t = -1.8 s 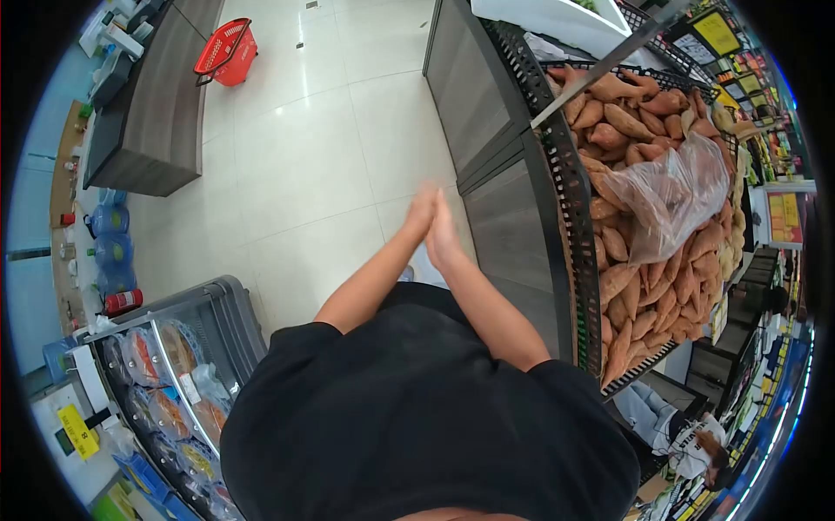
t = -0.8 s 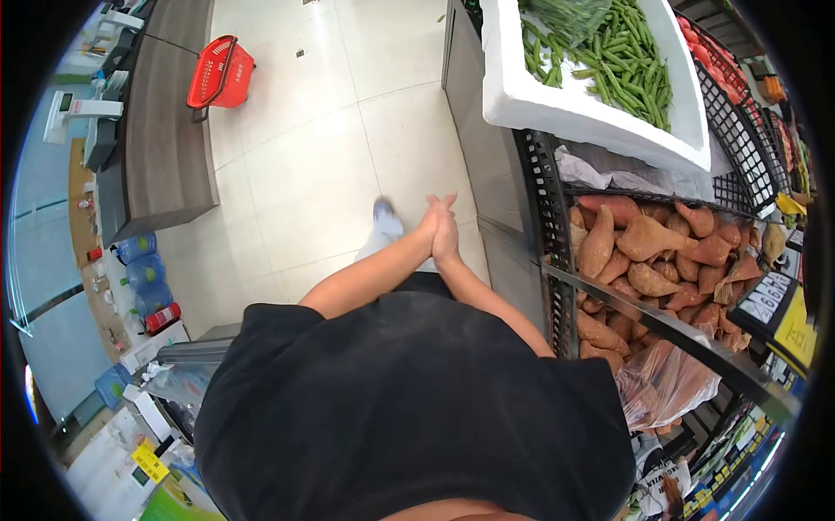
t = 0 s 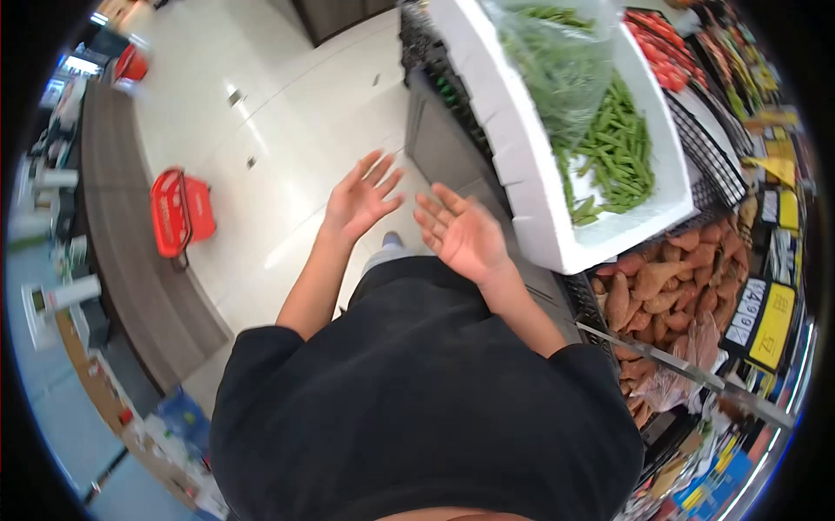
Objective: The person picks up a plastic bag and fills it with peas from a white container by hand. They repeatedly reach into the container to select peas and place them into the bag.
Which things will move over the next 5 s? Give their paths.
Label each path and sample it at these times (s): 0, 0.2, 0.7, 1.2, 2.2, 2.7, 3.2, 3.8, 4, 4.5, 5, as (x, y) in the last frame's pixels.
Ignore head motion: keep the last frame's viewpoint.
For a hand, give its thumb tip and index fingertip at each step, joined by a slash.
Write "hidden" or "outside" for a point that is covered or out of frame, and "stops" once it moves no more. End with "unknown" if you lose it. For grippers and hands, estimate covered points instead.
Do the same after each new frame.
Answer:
clear plastic bag: (558, 68) (558, 68) (539, 62) (540, 80) (548, 71) (525, 50) (531, 48) (547, 63) (547, 63) (538, 59) (600, 49)
left hand: (356, 163)/(381, 152) (382, 88)/(388, 95) (517, 15)/outside (507, 39)/(551, 38) (604, 11)/(603, 40) (600, 13)/(593, 41) (603, 18)/(591, 40) (602, 20)/(586, 37) (587, 28)/(564, 33) (546, 34)/(535, 46) (627, 29)/(620, 33)
right hand: (472, 196)/(434, 192) (514, 187)/(500, 189) (571, 130)/(607, 101) (571, 112)/(606, 99) (555, 31)/(588, 22) (558, 32)/(575, 24) (572, 32)/(573, 20) (628, 118)/(635, 117) (606, 149)/(608, 150) (600, 96)/(563, 100) (653, 95)/(631, 94)

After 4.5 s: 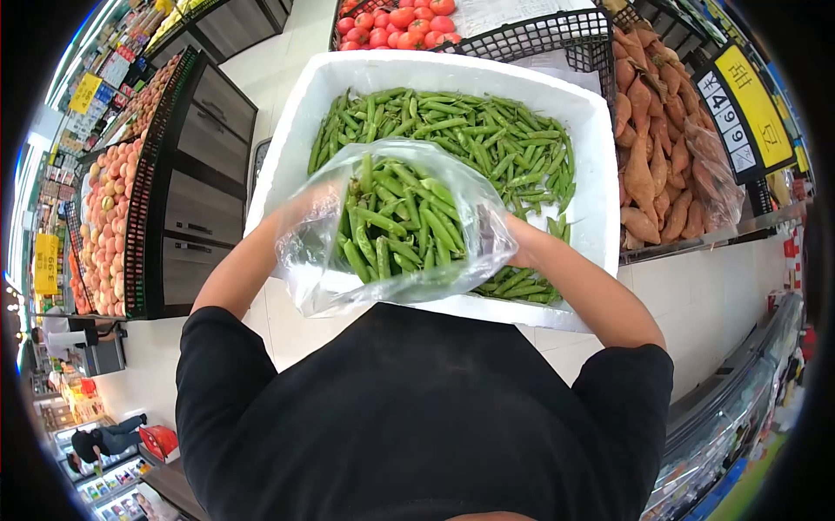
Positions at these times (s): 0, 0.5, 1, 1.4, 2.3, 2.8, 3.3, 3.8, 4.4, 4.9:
clear plastic bag: (395, 228) (417, 166) (462, 156) (456, 180) (476, 137) (488, 113) (500, 90) (645, 77) (638, 87) (603, 69)
left hand: (360, 180)/(368, 194) (391, 90)/(390, 91) (395, 67)/(408, 66) (375, 89)/(368, 63) outside unknown
right hand: (470, 191)/(450, 221) (502, 132)/(481, 144) (556, 109)/(548, 101) (562, 107)/(550, 111) (689, 25)/(664, 17) unknown

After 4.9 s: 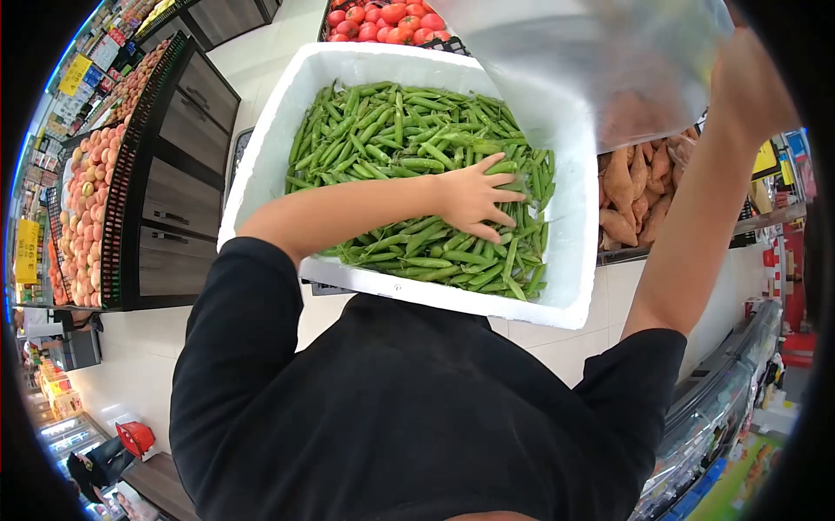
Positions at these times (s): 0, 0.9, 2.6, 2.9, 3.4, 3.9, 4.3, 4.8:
clear plastic bag: (594, 68) hidden hidden outside (393, 42) (356, 61) (357, 59) (334, 62)

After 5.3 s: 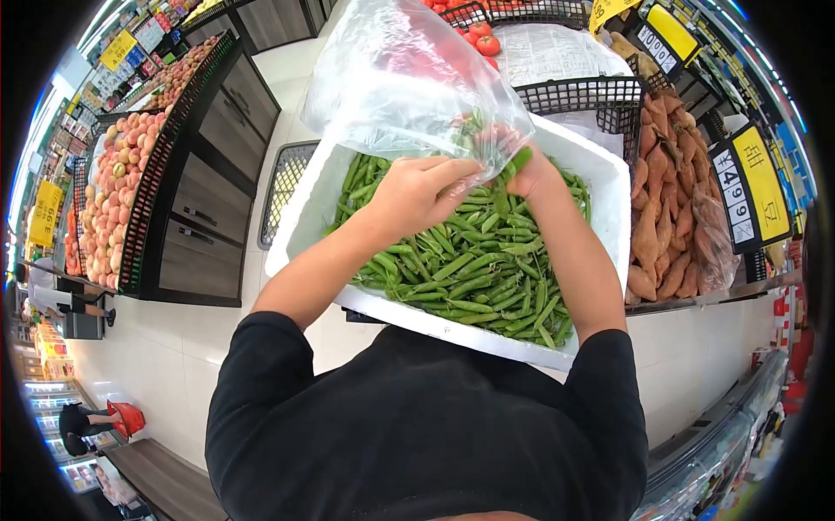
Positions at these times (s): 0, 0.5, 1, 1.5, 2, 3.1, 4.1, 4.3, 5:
clear plastic bag: (411, 91) (420, 88) (410, 115) (426, 136) (446, 148) (446, 141) (438, 137) stops
handful of green pea pods: (496, 148) (526, 126) (389, 130) hidden hidden hidden hidden hidden hidden
left hand: (467, 183)/(478, 170) (455, 179)/(461, 164) (420, 162)/(446, 161) (335, 96)/(379, 84) (347, 96)/(391, 81) stops
right hand: (486, 120)/(460, 123) (534, 101)/(498, 88) (413, 114)/(406, 109) (472, 148)/(456, 143) (506, 255)/(513, 210) (505, 202)/(504, 189) (514, 170)/(520, 149) (500, 247)/(501, 233) (495, 239)/(495, 228)

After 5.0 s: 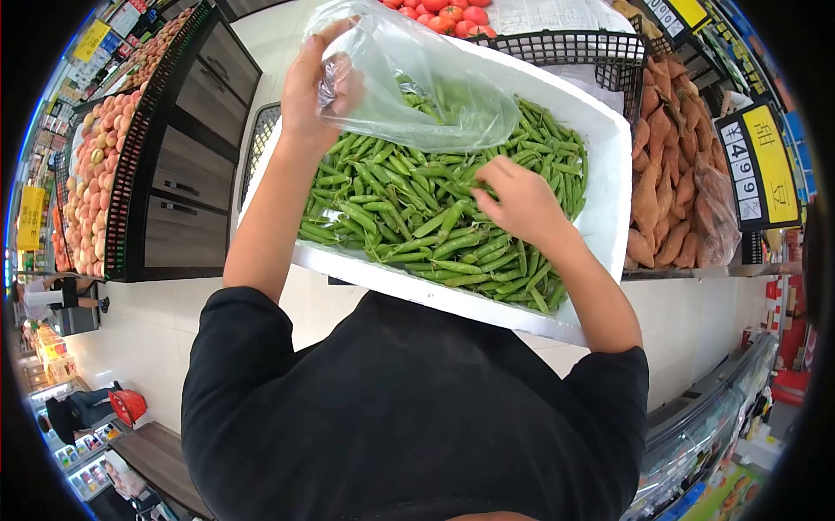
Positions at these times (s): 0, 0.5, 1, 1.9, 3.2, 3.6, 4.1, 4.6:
clear plastic bag: (411, 85) (409, 84) (411, 84) (413, 83) (426, 84) stops
left hand: (311, 37)/(356, 23) (306, 38)/(351, 25) (308, 36)/(352, 23) (315, 39)/(360, 27) (327, 42)/(370, 33) (325, 43)/(369, 32) stops
right hand: (483, 194)/(483, 182) (477, 198)/(472, 181) (463, 239)/(461, 225) (515, 197)/(520, 178) (498, 216)/(502, 175) (510, 242)/(503, 191) (513, 250)/(499, 212) (504, 249)/(496, 211)

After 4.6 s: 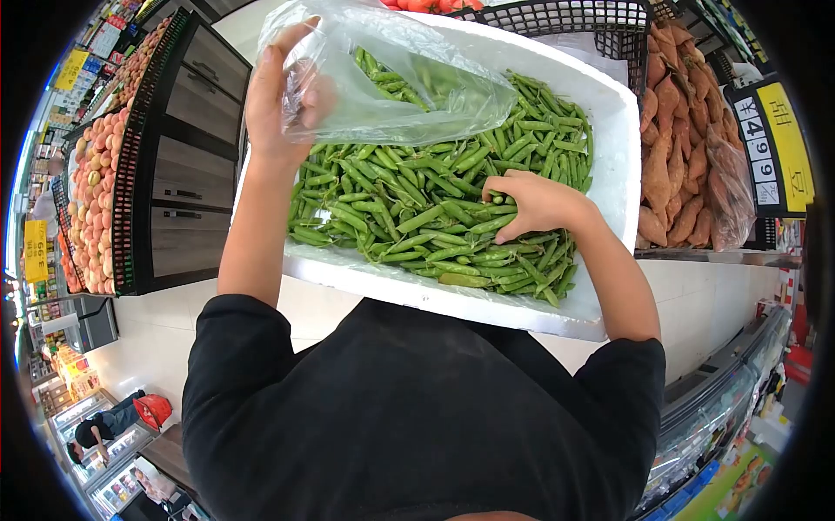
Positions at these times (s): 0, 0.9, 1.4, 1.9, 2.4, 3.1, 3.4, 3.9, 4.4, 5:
clear plastic bag: (389, 78) (404, 105) (381, 96) (382, 76) (344, 79) (380, 101) (376, 95) (400, 132) (388, 126) (353, 117)
handful of green pea pods: (500, 215) (541, 193) (501, 186) (389, 82) hidden hidden hidden hidden hidden hidden
a few green pea pods: hidden hidden hidden hidden hidden hidden hidden (464, 223) (498, 188) (495, 240)
left hand: (263, 51)/(315, 24) (382, 116)/(405, 66) (435, 169)/(465, 122) (425, 153)/(454, 107) (254, 62)/(277, 12) (303, 68)/(323, 23) (291, 64)/(305, 20) (274, 64)/(286, 29) (299, 72)/(295, 20) (376, 149)/(386, 54)
right hand: (503, 242)/(493, 201) (572, 222)/(543, 166) (540, 212)/(494, 160) (396, 33)/(366, 41) (418, 111)/(419, 95) (473, 270)/(468, 214) (459, 279)/(463, 227) (479, 214)/(482, 201) (523, 173)/(524, 167) (519, 200)/(507, 192)

